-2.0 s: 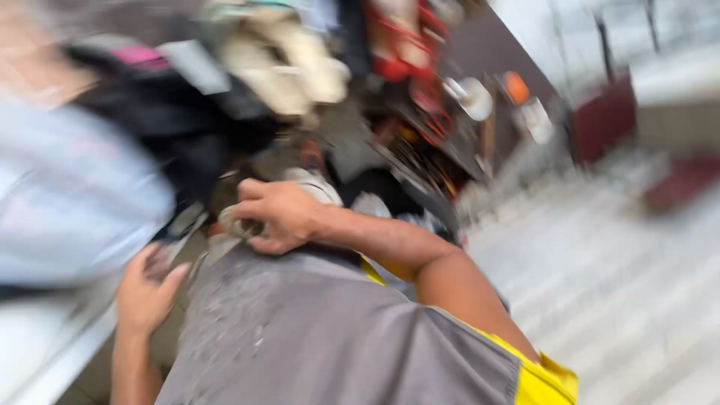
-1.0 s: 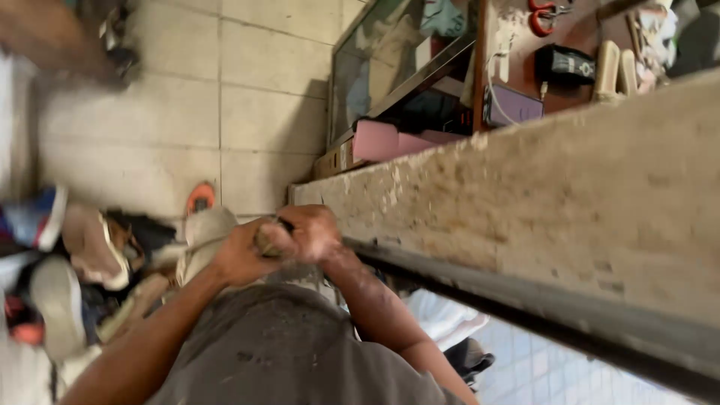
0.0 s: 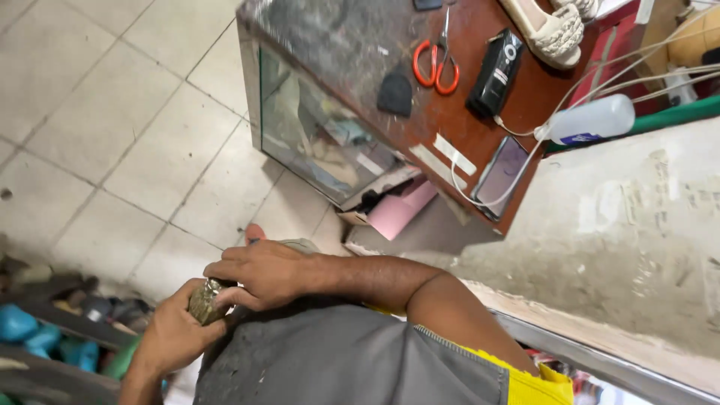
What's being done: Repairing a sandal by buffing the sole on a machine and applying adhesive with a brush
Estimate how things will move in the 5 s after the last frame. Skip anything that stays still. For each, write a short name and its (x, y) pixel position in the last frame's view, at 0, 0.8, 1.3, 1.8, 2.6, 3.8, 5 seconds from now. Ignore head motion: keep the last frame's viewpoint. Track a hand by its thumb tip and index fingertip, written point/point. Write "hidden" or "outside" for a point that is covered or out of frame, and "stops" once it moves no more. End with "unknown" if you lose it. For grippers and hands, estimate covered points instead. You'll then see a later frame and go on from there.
glue-crusted bottle: (207, 301) outside outside outside outside outside outside
small round bottle cap: (223, 288) outside (372, 8) (400, 7) stops
black rubber heel piece: (395, 94) (395, 94) (395, 94) (395, 94) (395, 94) (390, 113) outside
left hand: (229, 320)/(219, 292) outside outside outside outside (366, 116)/(432, 123) outside
right hand: (220, 300)/(209, 275) outside (351, 3)/outside outside outside (165, 3)/(166, 11) outside

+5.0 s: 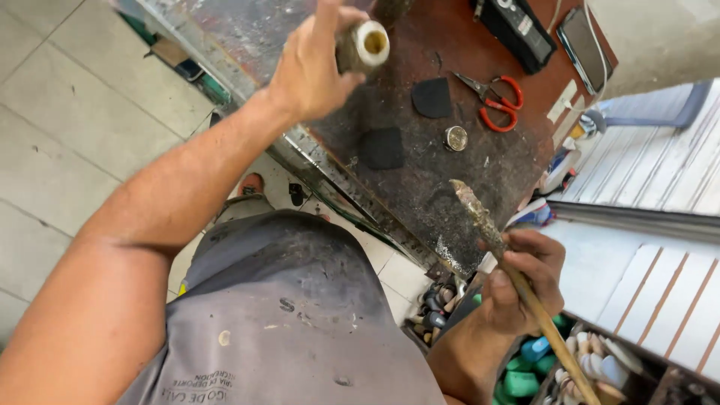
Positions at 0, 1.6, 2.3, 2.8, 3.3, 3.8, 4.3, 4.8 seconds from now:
glue-crusted bottle: (362, 48) (501, 189) (487, 206) stops
long wooden glue brush: (529, 298) (706, 269) (643, 283) (599, 293) outside outside (621, 398) (617, 335)
black rubber heel piece: (381, 149) (381, 149) (394, 150) (383, 155) (413, 231) (464, 257) stops
left hand: (369, 69)/outside (482, 205)/(519, 155) (399, 179)/(414, 138) (374, 175)/(388, 110) (397, 245)/(436, 206) (454, 268)/(495, 240) (446, 271)/(493, 232) (445, 261)/(487, 230)
right hand: (502, 275)/(513, 258) (633, 227)/(644, 237) unknown

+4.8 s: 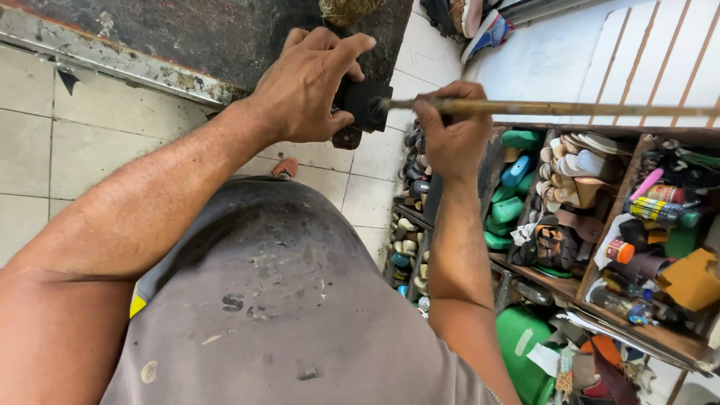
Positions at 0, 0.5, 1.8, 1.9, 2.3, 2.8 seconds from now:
long wooden glue brush: (551, 108) (545, 111) (522, 143) (531, 129) (532, 143) (538, 162)
left hand: (349, 117)/(372, 47) (349, 118)/(372, 45) (330, 83)/(368, 44) (325, 85)/(366, 45) (333, 106)/(363, 80) (338, 131)/(358, 106)
right hand: (419, 99)/(439, 95) (409, 95)/(430, 89) (388, 103)/(409, 97) (385, 115)/(404, 106) (384, 121)/(399, 116) (407, 138)/(421, 137)

